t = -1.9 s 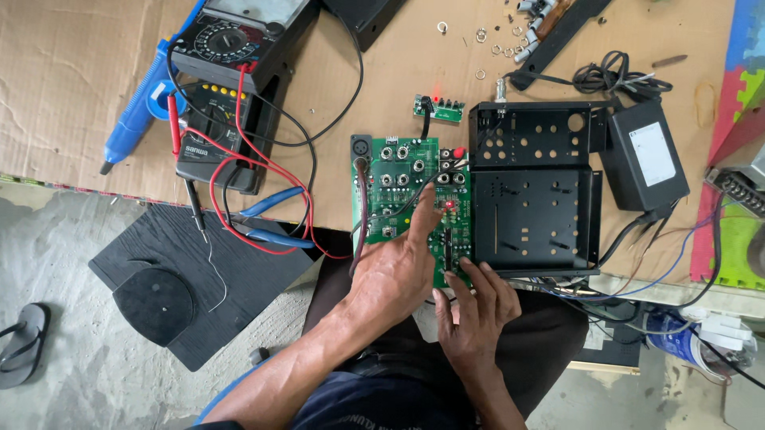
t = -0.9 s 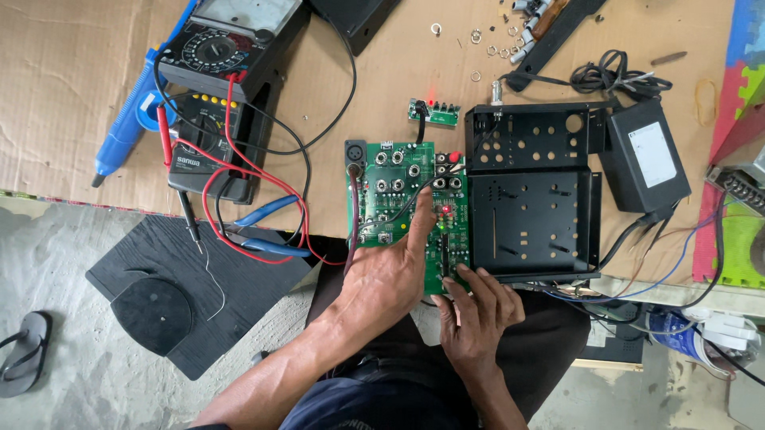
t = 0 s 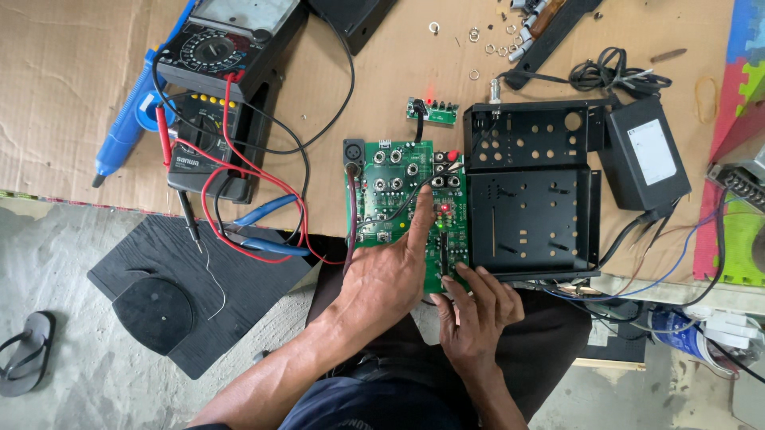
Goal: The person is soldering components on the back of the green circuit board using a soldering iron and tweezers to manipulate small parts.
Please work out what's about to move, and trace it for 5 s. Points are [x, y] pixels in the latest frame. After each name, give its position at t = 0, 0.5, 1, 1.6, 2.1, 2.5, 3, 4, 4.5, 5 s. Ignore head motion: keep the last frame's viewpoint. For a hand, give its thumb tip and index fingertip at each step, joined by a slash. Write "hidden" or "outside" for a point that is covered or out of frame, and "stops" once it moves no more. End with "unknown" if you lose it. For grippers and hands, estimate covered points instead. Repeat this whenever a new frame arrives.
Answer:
slide fader lever on green circuit board: [445, 277] [445, 257] [444, 264] [443, 266] [443, 276] [444, 285] [443, 273] [445, 265] [445, 255] [445, 251]
right hand: [432, 296]/[445, 281] [433, 295]/[448, 256] [434, 298]/[442, 272] [434, 297]/[442, 274] [433, 299]/[440, 282] [433, 293]/[440, 291] [431, 295]/[441, 278] [433, 293]/[443, 272] [427, 295]/[443, 261] [426, 296]/[442, 258]

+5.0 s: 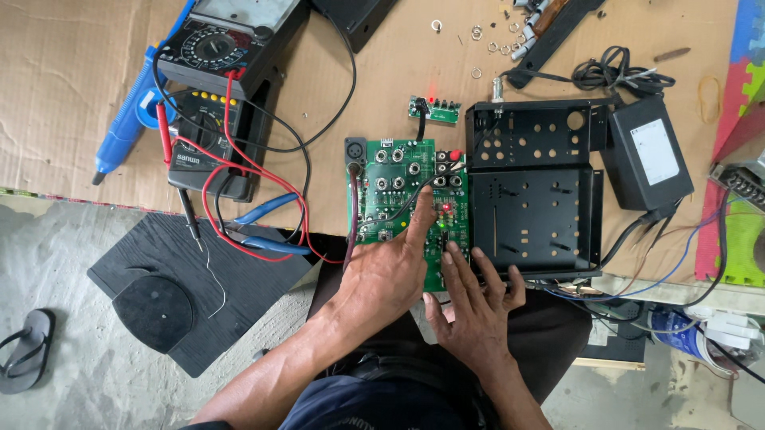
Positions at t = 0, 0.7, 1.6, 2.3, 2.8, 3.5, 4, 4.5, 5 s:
left hand: [414, 261]/[424, 190] [414, 262]/[425, 191] [412, 260]/[425, 193] [411, 258]/[425, 194] [411, 257]/[424, 193] [410, 259]/[425, 194] [410, 259]/[425, 193] [411, 261]/[425, 194] [414, 282]/[427, 232]
right hand: [426, 295]/[443, 257] [426, 294]/[444, 255] [428, 297]/[443, 267] [423, 296]/[441, 257] [420, 295]/[441, 255] [422, 295]/[443, 261] [422, 297]/[442, 263] [423, 297]/[443, 263] [424, 300]/[463, 221]

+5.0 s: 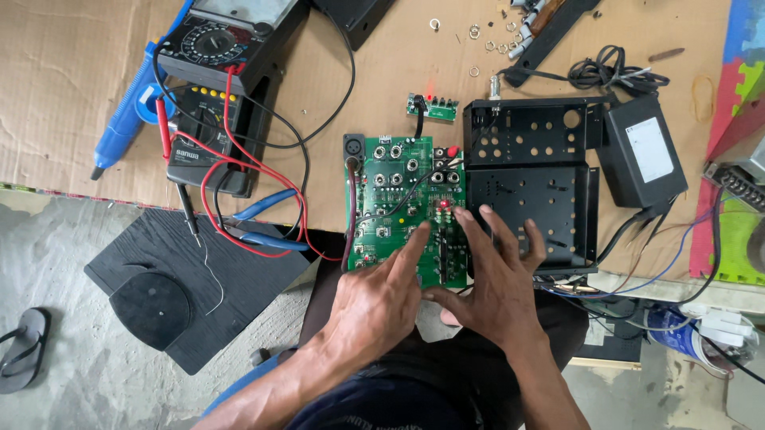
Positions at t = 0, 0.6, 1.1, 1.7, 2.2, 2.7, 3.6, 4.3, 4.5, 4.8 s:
left hand: [410, 277]/[423, 227] [406, 307]/[419, 270] [411, 326]/[426, 293] [411, 333]/[429, 304] [415, 330]/[429, 302] [345, 261]/[341, 255] [354, 218]/[359, 207] stops
right hand: [420, 295]/[458, 217] [431, 285]/[460, 208] [431, 282]/[456, 208] [431, 282]/[456, 208] [432, 277]/[456, 206] [434, 276]/[457, 207] [431, 274]/[456, 205] [431, 275]/[455, 205] [431, 279]/[453, 208] [430, 287]/[442, 230]

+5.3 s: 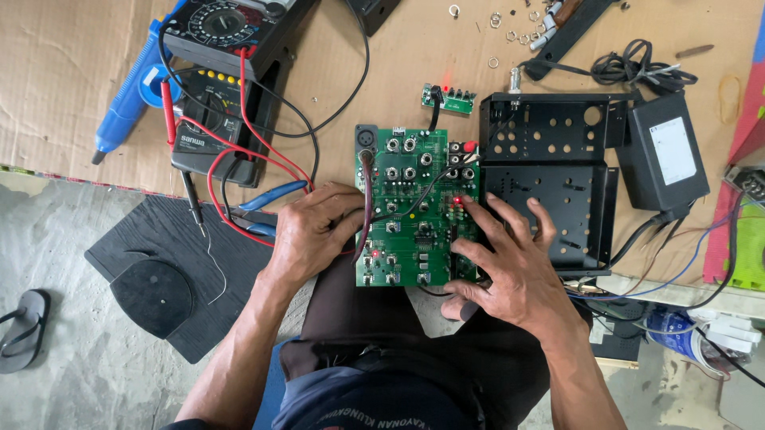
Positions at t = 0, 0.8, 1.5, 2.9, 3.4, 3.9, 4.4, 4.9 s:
right hand: [446, 287]/[455, 249] [446, 284]/[455, 252] [446, 284]/[456, 252] [453, 248]/[454, 242] [452, 243]/[454, 239] [455, 245]/[455, 240] [451, 251]/[462, 224] [454, 253]/[476, 203]

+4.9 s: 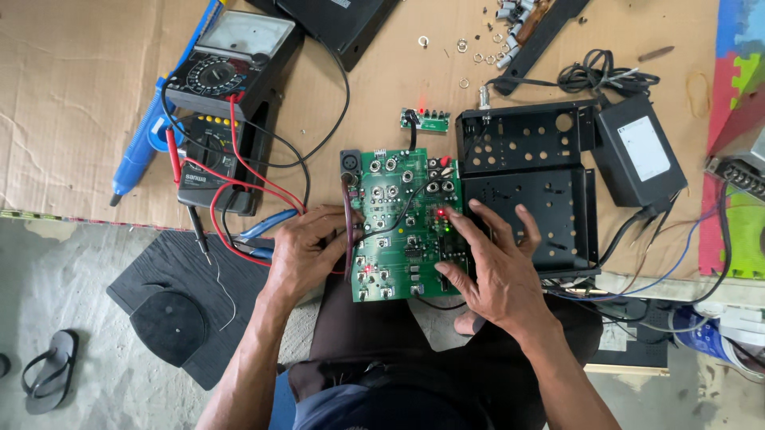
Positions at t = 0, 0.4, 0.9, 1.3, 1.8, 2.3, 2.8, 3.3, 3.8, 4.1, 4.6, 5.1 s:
left hand: [363, 229]/[365, 217] [345, 244]/[345, 221] [347, 236]/[351, 221] [340, 231]/[348, 216] [347, 236]/[352, 221] [354, 234]/[355, 224] [355, 233]/[353, 225] [356, 233]/[355, 225] [355, 232]/[353, 223] [354, 232]/[353, 224] [356, 231]/[353, 224] [361, 230]/[353, 225]
right hand: [437, 262]/[451, 213] [438, 267]/[458, 214] [436, 268]/[452, 216] [432, 272]/[445, 218] [433, 271]/[447, 223] [433, 271]/[447, 223] [439, 265]/[440, 255] stops

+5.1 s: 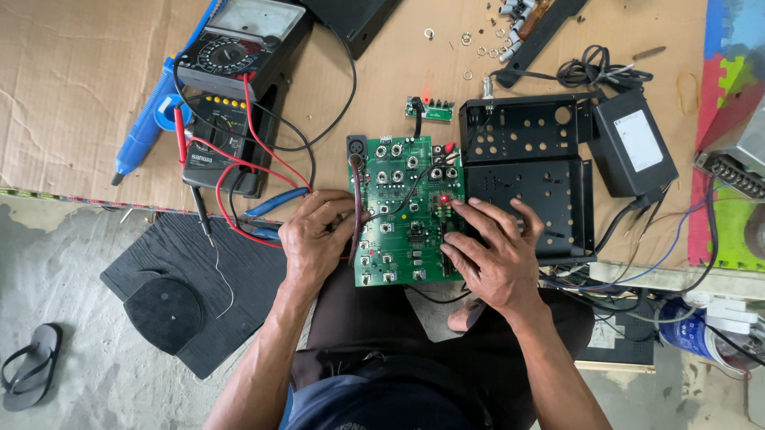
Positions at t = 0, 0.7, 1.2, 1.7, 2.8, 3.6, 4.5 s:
left hand: [366, 211]/[359, 206] [368, 209]/[360, 204] [354, 219]/[357, 207] [420, 315]/[433, 297] [439, 316]/[446, 298] [434, 320]/[441, 296] [428, 323]/[437, 307]
right hand: [440, 240]/[444, 238] [441, 241]/[445, 235] [418, 301]/[423, 288] [448, 287]/[469, 257] [413, 257]/[437, 239] [406, 255]/[427, 240] [392, 266]/[425, 233]

